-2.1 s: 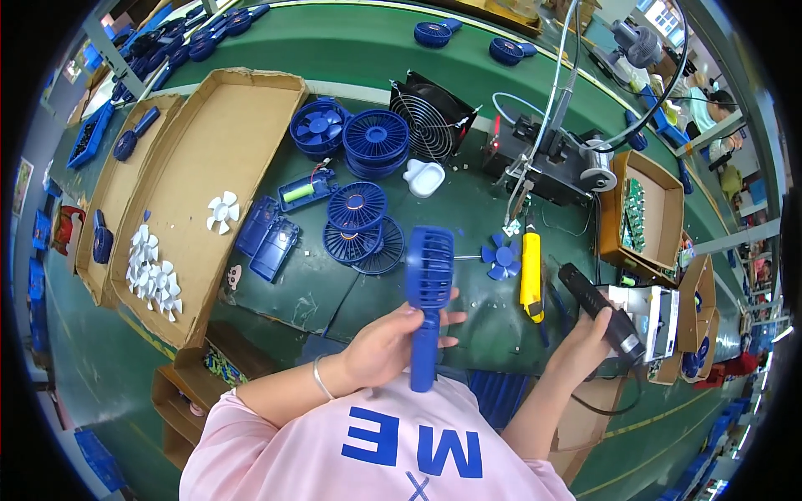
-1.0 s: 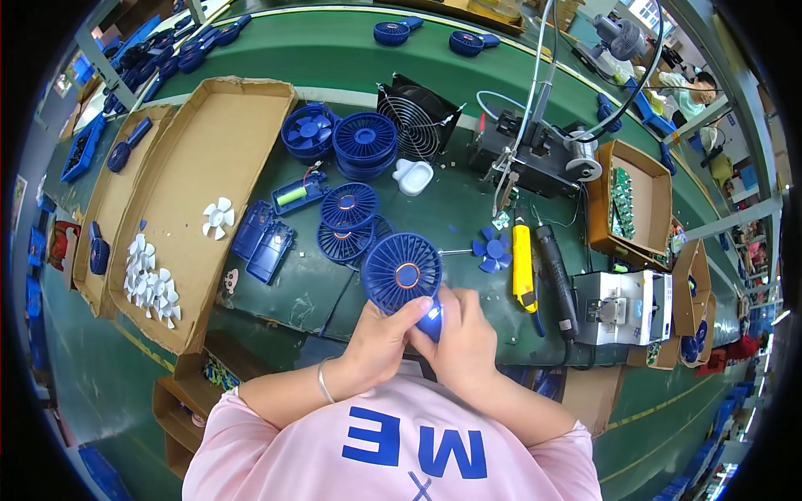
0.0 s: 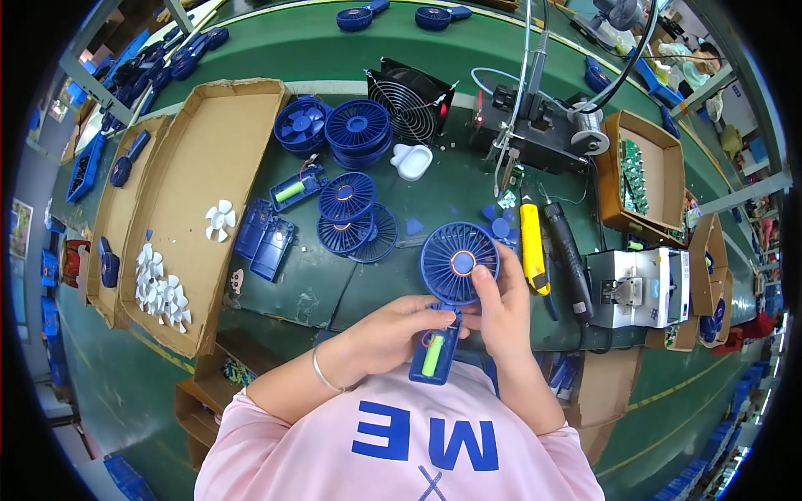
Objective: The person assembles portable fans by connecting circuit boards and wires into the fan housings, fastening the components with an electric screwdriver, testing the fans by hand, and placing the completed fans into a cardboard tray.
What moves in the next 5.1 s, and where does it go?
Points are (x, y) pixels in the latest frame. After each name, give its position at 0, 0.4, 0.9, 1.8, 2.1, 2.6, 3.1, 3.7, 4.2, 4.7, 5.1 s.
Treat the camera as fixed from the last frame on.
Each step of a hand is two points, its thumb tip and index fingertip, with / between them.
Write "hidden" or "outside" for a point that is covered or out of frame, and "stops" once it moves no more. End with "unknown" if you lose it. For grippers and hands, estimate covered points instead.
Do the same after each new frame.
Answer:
blue handheld fan: (452, 291) (404, 255) (397, 257) (389, 251) (373, 246) (388, 251) (414, 259) (414, 259) (420, 274) (437, 282) (434, 287)
black electric screwdriver: (568, 259) (568, 259) (568, 259) (568, 259) (568, 259) (568, 259) (573, 262) (615, 289) (570, 306) (563, 382) (536, 392)
blue fan handle cover: (509, 280) (501, 270) (501, 270) (499, 267) (457, 288) (413, 304) (421, 312) (415, 313) hidden hidden hidden
left hand: (449, 313)/(465, 314) (416, 277)/(436, 266) (416, 279)/(438, 263) (405, 271)/(422, 254) (395, 262)/(406, 245) (415, 276)/(413, 249) (438, 298)/(444, 262) (429, 299)/(439, 270) (447, 317)/(457, 303) (462, 326)/(467, 313) (455, 334)/(463, 323)
right hand: (476, 268)/(483, 244) (418, 315)/(438, 290) (431, 309)/(440, 300) (494, 296)/(518, 267) (458, 323)/(480, 291) (419, 335)/(432, 297) (604, 315)/(576, 297) (680, 343)/(671, 305) (631, 332)/(538, 273) (560, 404)/(565, 363) (499, 401)/(529, 388)

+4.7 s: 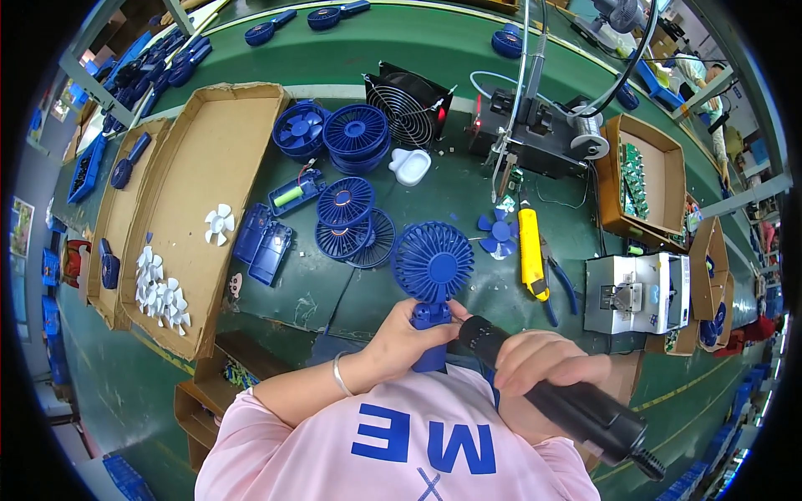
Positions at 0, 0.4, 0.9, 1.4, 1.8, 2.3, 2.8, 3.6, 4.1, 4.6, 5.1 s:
blue handheld fan: (432, 287) (431, 292) (415, 290) (412, 290) (414, 290) (408, 289) (407, 291) (442, 294) (463, 306) (384, 252) (255, 65)
black electric screwdriver: (554, 390) (524, 400) (551, 400) (550, 404) (551, 410) (543, 414) (531, 412) (529, 407) (533, 407) (580, 380) (555, 345)
left hand: (457, 331)/(463, 318) (451, 339)/(459, 328) (429, 329)/(463, 299) (435, 324)/(460, 294) (446, 316)/(447, 307) (445, 311)/(444, 307) (446, 311)/(445, 308) (448, 337)/(457, 317) (456, 348)/(469, 329) (416, 323)/(398, 261) (244, 95)/(221, 86)
right hand: (553, 411)/(558, 370) (491, 408)/(522, 395) (568, 426)/(569, 391) (567, 426)/(569, 397) (567, 433)/(568, 403) (551, 442)/(563, 410) (539, 457)/(550, 412) (532, 432)/(556, 407) (550, 433)/(559, 413) (619, 427)/(598, 350) (575, 363)/(542, 298)

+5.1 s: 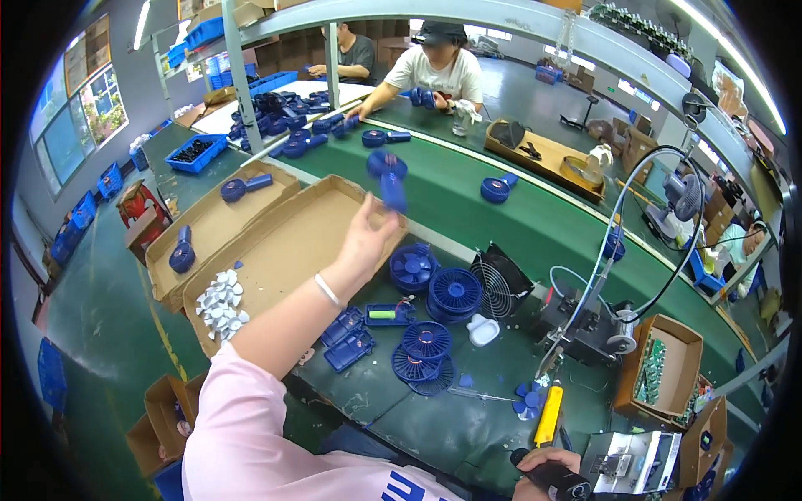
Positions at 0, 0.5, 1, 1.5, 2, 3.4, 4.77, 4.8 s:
blue handheld fan: (390, 177) (336, 152) stops
black electric screwdriver: (551, 476) (546, 466) (549, 459) hidden hidden hidden (567, 477) (566, 478)
blue handheld fan: (182, 252) (182, 252) (182, 252) (182, 252) (236, 182) (315, 259) stops
blue handheld fan: (243, 187) (243, 187) (243, 187) (243, 187) (243, 187) (270, 165) (476, 394) (475, 394)
round blue fan grille: hidden hidden hidden hidden hidden (272, 154) (486, 374) (485, 373)
left hand: (393, 216)/(375, 193) (345, 258)/(336, 240) (173, 286)/(171, 293) (187, 257)/(170, 240) (237, 195)/(235, 186) (274, 182)/(265, 166) (477, 428)/(482, 397) (477, 426)/(483, 395)
right hand: (560, 495)/(551, 450) (564, 486)/(556, 447) (592, 461)/(568, 438) (574, 499)/(567, 440) (626, 486)/(607, 445) (633, 474)/(614, 434) outside/(566, 460) outside/(566, 459)

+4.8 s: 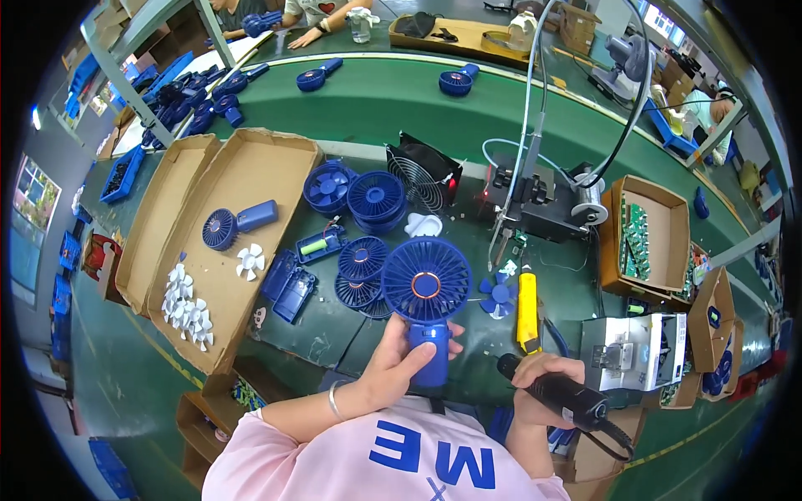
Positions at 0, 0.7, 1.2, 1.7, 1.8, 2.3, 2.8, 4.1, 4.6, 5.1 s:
black electric screwdriver: (553, 391) (555, 367) (570, 370) (569, 329) stops
blue handheld fan: (427, 306) (405, 296) (402, 307) (386, 293) (384, 296) (406, 332) (449, 387) (419, 345) (415, 354) (452, 421)
round blue fan grille: (426, 282) (385, 272) (404, 285) (405, 267) (405, 273) (410, 308) (484, 375) (445, 367) (544, 265) (541, 257)
blue fan blade: hidden hidden hidden hidden hidden hidden hidden hidden (440, 374) (475, 346)
left hand: (434, 345)/(433, 306) (395, 334)/(424, 307) (404, 351)/(399, 306) (399, 355)/(376, 308) (403, 360)/(380, 309) (408, 370)/(411, 333) (414, 365)/(446, 372) (411, 357)/(443, 339) (403, 359)/(447, 344) (455, 434)/(475, 379)
right hand: (584, 426)/(551, 363) (590, 394)/(545, 343) (534, 365)/(556, 346) (592, 343)/(570, 322) (581, 343)/(562, 323) (514, 348)/(522, 328) (465, 401)/(480, 353) (424, 380)/(448, 339) (493, 349)/(509, 306) (448, 412)/(455, 382)

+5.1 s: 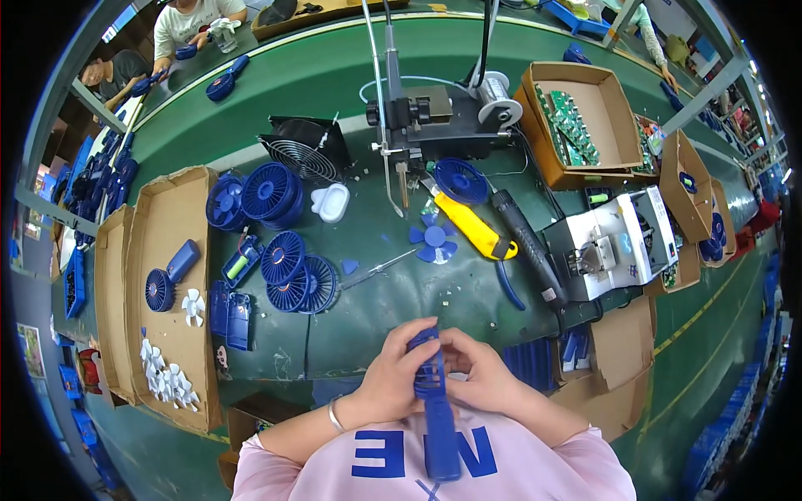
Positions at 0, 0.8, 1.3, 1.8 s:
black electric screwdriver: (528, 245) (528, 245) (528, 245) (545, 246)
blue handheld fan: (432, 395) (409, 345) (435, 334) (435, 334)
blue fan blade: (427, 306) (464, 238) (430, 232) (430, 232)
left hand: (450, 403)/(439, 342) (423, 359)/(450, 342) (443, 357)/(489, 393) (455, 363)/(458, 323)
right hand: (431, 383)/(424, 350) (469, 259)/(465, 220) (578, 304)/(542, 293) (616, 297)/(602, 262)

